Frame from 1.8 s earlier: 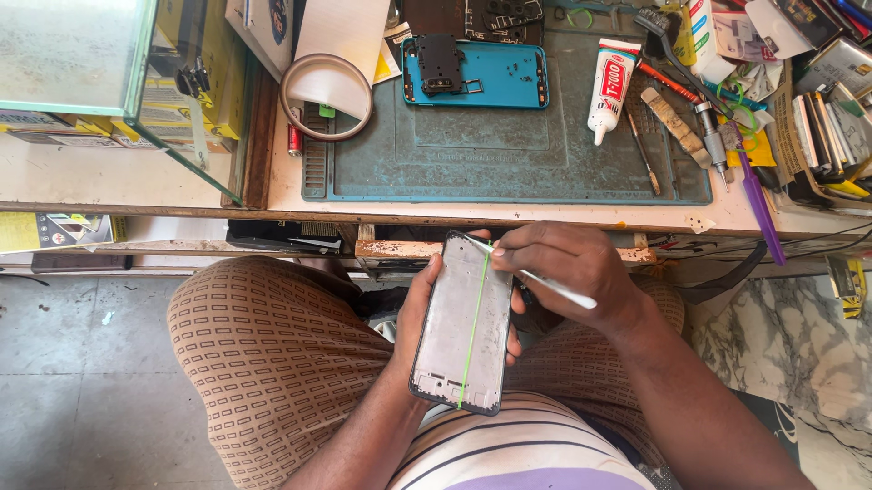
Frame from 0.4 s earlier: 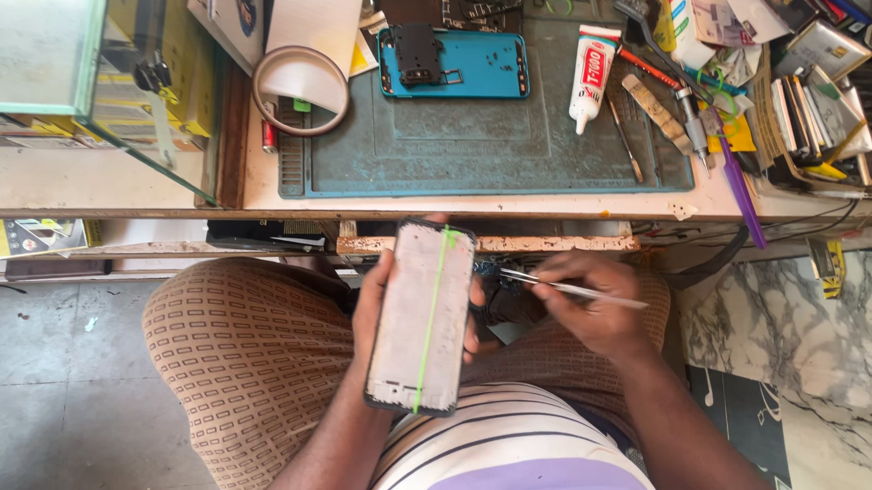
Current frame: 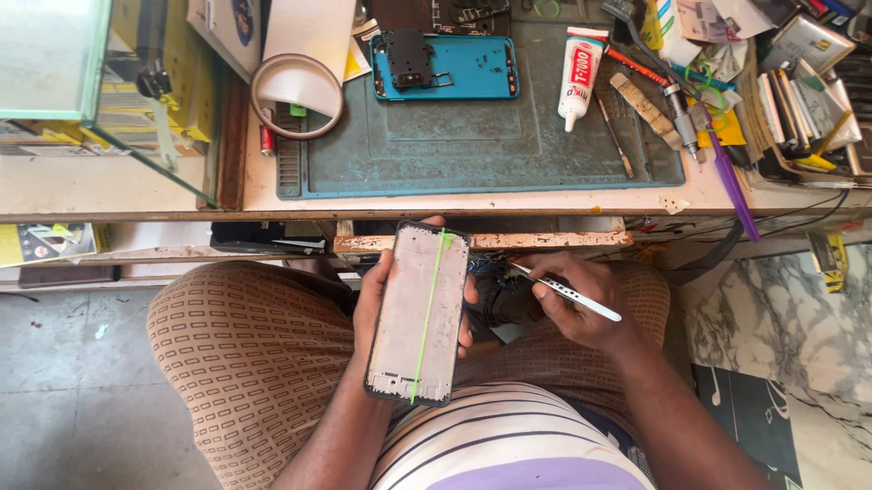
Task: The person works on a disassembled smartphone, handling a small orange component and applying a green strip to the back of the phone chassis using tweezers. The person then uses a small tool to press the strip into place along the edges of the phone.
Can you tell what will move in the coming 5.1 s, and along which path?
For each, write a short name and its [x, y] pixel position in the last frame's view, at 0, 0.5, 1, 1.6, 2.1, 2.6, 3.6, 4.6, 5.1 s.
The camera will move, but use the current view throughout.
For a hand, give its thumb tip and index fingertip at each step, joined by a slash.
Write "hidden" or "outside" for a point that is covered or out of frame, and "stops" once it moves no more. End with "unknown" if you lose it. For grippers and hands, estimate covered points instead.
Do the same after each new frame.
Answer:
phone chassis with green strip: [418, 313] [421, 314] [422, 303] [427, 305] [431, 267] [414, 161] [415, 185] stops
metal tweezers: [567, 293] [566, 254] [577, 244] [599, 230] [539, 168] [550, 119] [535, 124] [522, 125] [505, 150]
wooden drawer with worn orange front: [482, 241] [485, 219] hidden hidden hidden hidden hidden hidden hidden
left hand: [385, 247]/[441, 219] [388, 247]/[444, 218] [384, 241]/[441, 209] [394, 242]/[464, 237] [408, 198]/[483, 209] [396, 84]/[460, 74] [408, 103]/[475, 114] [410, 106]/[473, 131] [408, 107]/[469, 133]
right hand: [534, 281]/[536, 269] [539, 240]/[527, 233] [535, 228]/[530, 215] [577, 217]/[540, 214] [503, 172]/[498, 147] [517, 113]/[512, 87] [494, 122]/[496, 109] [476, 117]/[477, 102] [472, 131]/[474, 117]

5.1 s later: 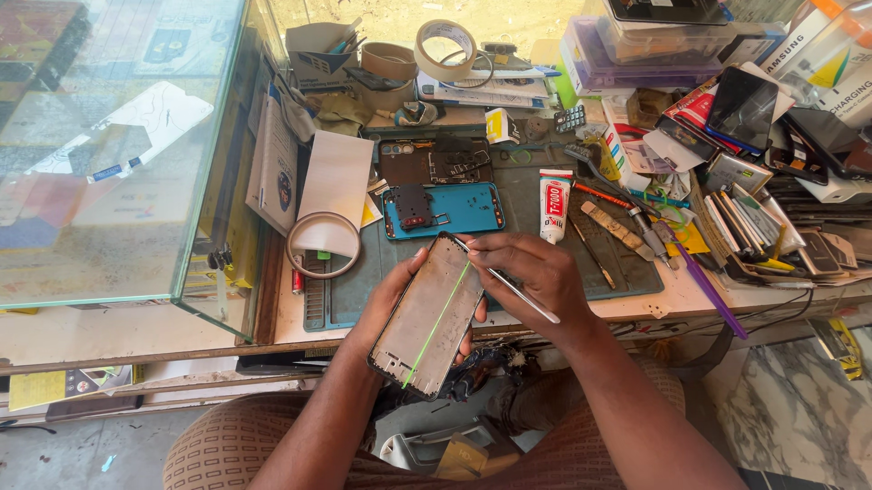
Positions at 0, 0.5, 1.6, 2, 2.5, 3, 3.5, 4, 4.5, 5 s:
metal tweezers: [507, 282] [498, 281] [502, 283] [511, 277] [517, 269] [502, 275] [505, 277] [581, 291] [617, 353] [631, 349]
left hand: [422, 251]/[475, 266] [423, 248]/[472, 264] [424, 251]/[474, 268] [425, 253]/[479, 270] [426, 252]/[480, 272] [428, 252]/[480, 272] [430, 252]/[481, 269] [423, 252]/[477, 248] [418, 248]/[473, 241] [409, 253]/[463, 232]
right hand: [477, 268]/[478, 258] [476, 273]/[466, 255] [473, 272]/[469, 259] [481, 263]/[479, 252] [477, 258]/[481, 248] [470, 260]/[474, 253] [471, 261]/[477, 254] [528, 282]/[537, 274] [577, 357]/[579, 356] [600, 341]/[577, 342]

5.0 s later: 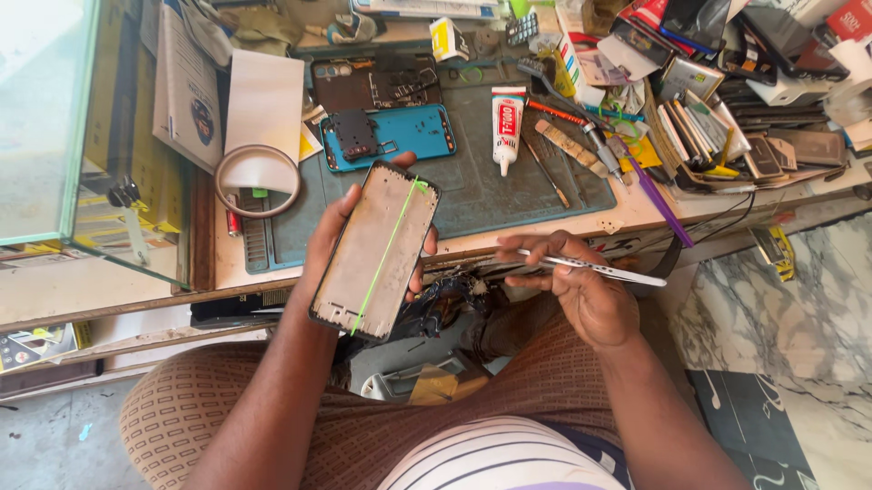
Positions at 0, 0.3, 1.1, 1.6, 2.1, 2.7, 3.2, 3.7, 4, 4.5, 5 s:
phone chassis with green strip: [375, 250] [369, 260] [383, 273] [391, 268] [408, 269] [401, 269] [394, 270] [410, 259] [415, 268] [416, 265] [418, 255]
metal tweezers: [593, 268] [587, 237] [507, 224] [507, 219] [503, 219] [500, 209] [501, 207] [518, 203] [507, 198] [502, 192] [510, 214]
left hand: [355, 182]/[416, 157] [342, 192]/[419, 159] [348, 210]/[434, 219] [354, 211]/[438, 218] [368, 216]/[434, 204] [357, 213]/[441, 241] [350, 212]/[437, 214] [363, 205]/[429, 170] [374, 214]/[440, 190] [370, 209]/[436, 186] [356, 217]/[425, 187]
right hand: [563, 263]/[540, 266] [543, 220]/[519, 210] [462, 215]/[463, 196] [462, 206]/[463, 191] [455, 198]/[456, 189] [454, 200]/[454, 188] [456, 206]/[453, 194] [476, 192]/[466, 171] [461, 196]/[462, 187] [470, 185]/[460, 166] [473, 199]/[465, 171]

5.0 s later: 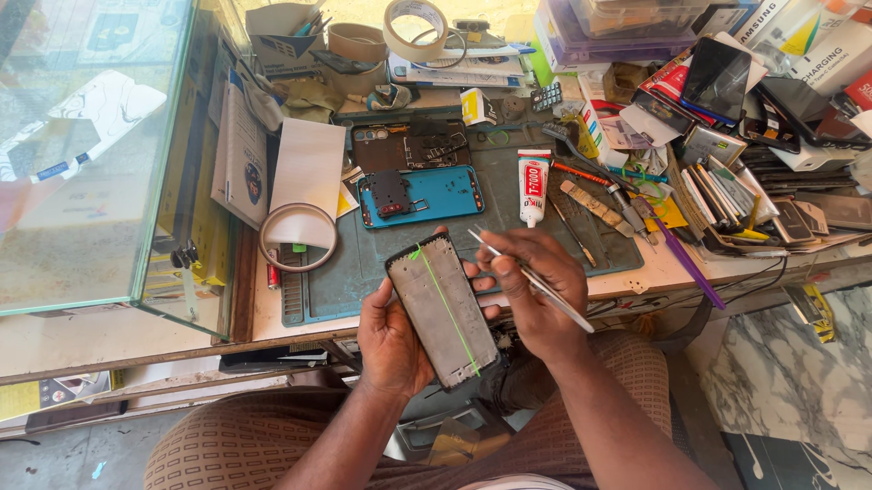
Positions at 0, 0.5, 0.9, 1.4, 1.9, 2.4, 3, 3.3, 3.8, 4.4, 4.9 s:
metal tweezers: [531, 279] [468, 286] [470, 289] [466, 288] [462, 289] [467, 288] [468, 289] [469, 285] [488, 272] [512, 274] [487, 288]
left hand: [385, 275]/[450, 247] [361, 266]/[440, 240] [370, 271]/[440, 246] [372, 274]/[438, 251] [373, 273]/[438, 248] [373, 273]/[440, 250] [376, 272]/[439, 252] [378, 270]/[441, 255] [381, 270]/[446, 254] [376, 267]/[450, 243] [382, 262]/[446, 233]
right hand: [497, 265]/[489, 238] [437, 270]/[439, 255] [436, 267]/[443, 258] [432, 266]/[437, 257] [427, 263]/[436, 258] [432, 263]/[440, 255] [435, 268]/[442, 257] [436, 263]/[443, 255] [450, 247]/[462, 246] [466, 263]/[476, 258] [445, 274]/[452, 263]

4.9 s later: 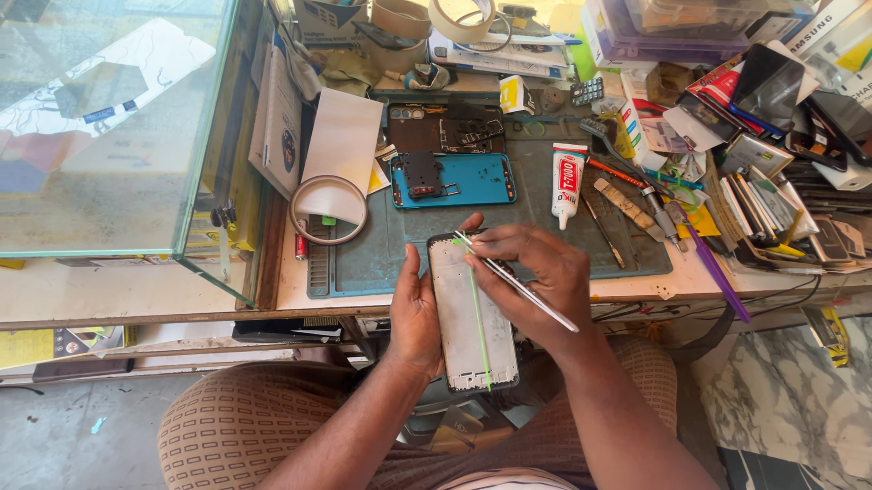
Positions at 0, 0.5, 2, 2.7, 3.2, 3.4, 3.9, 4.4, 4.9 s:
metal tweezers: [516, 280] [547, 276] [530, 276] [518, 280] [525, 279] [516, 280] [516, 282] [544, 279] [544, 279]
left hand: [408, 244]/[474, 222] [449, 248]/[495, 226] [451, 251]/[506, 273] [449, 250]/[492, 225] [447, 249]/[491, 225] [446, 249]/[490, 223] [445, 247]/[485, 219] [449, 249]/[493, 222] [451, 251]/[495, 222]
right hand: [474, 262]/[484, 251] [500, 262]/[510, 254] [479, 263]/[490, 260] [473, 255]/[483, 254] [477, 255]/[485, 252] [469, 257]/[476, 254] [470, 253]/[480, 252] [493, 259]/[498, 251] [490, 259]/[496, 251]

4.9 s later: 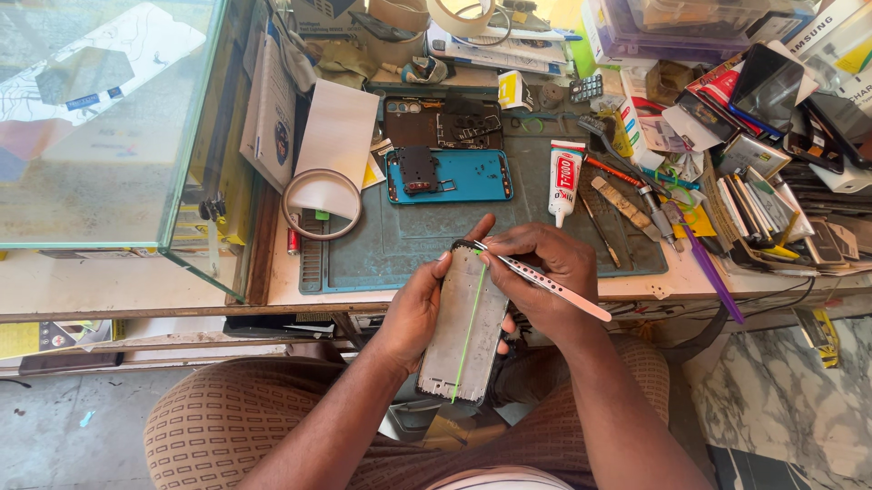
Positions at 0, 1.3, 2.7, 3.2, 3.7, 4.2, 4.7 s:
phone chassis with green strip: [463, 321] [469, 325] [481, 376] [507, 330] [506, 329] [502, 327] [458, 322]
metal tweezers: [541, 280] [538, 260] [572, 311] [630, 307] [641, 320] [649, 315] [610, 315]
left hand: [448, 251]/[492, 223] [458, 264]/[481, 218] [436, 276]/[509, 269] [378, 310]/[473, 280] [373, 294]/[461, 271] [361, 292]/[455, 263] [492, 395]/[454, 264]
right hand: [487, 260]/[493, 252] [473, 258]/[478, 250] [510, 300]/[505, 291] [574, 282]/[569, 268] [582, 284]/[571, 273] [585, 289]/[574, 278] [552, 294]/[541, 283]

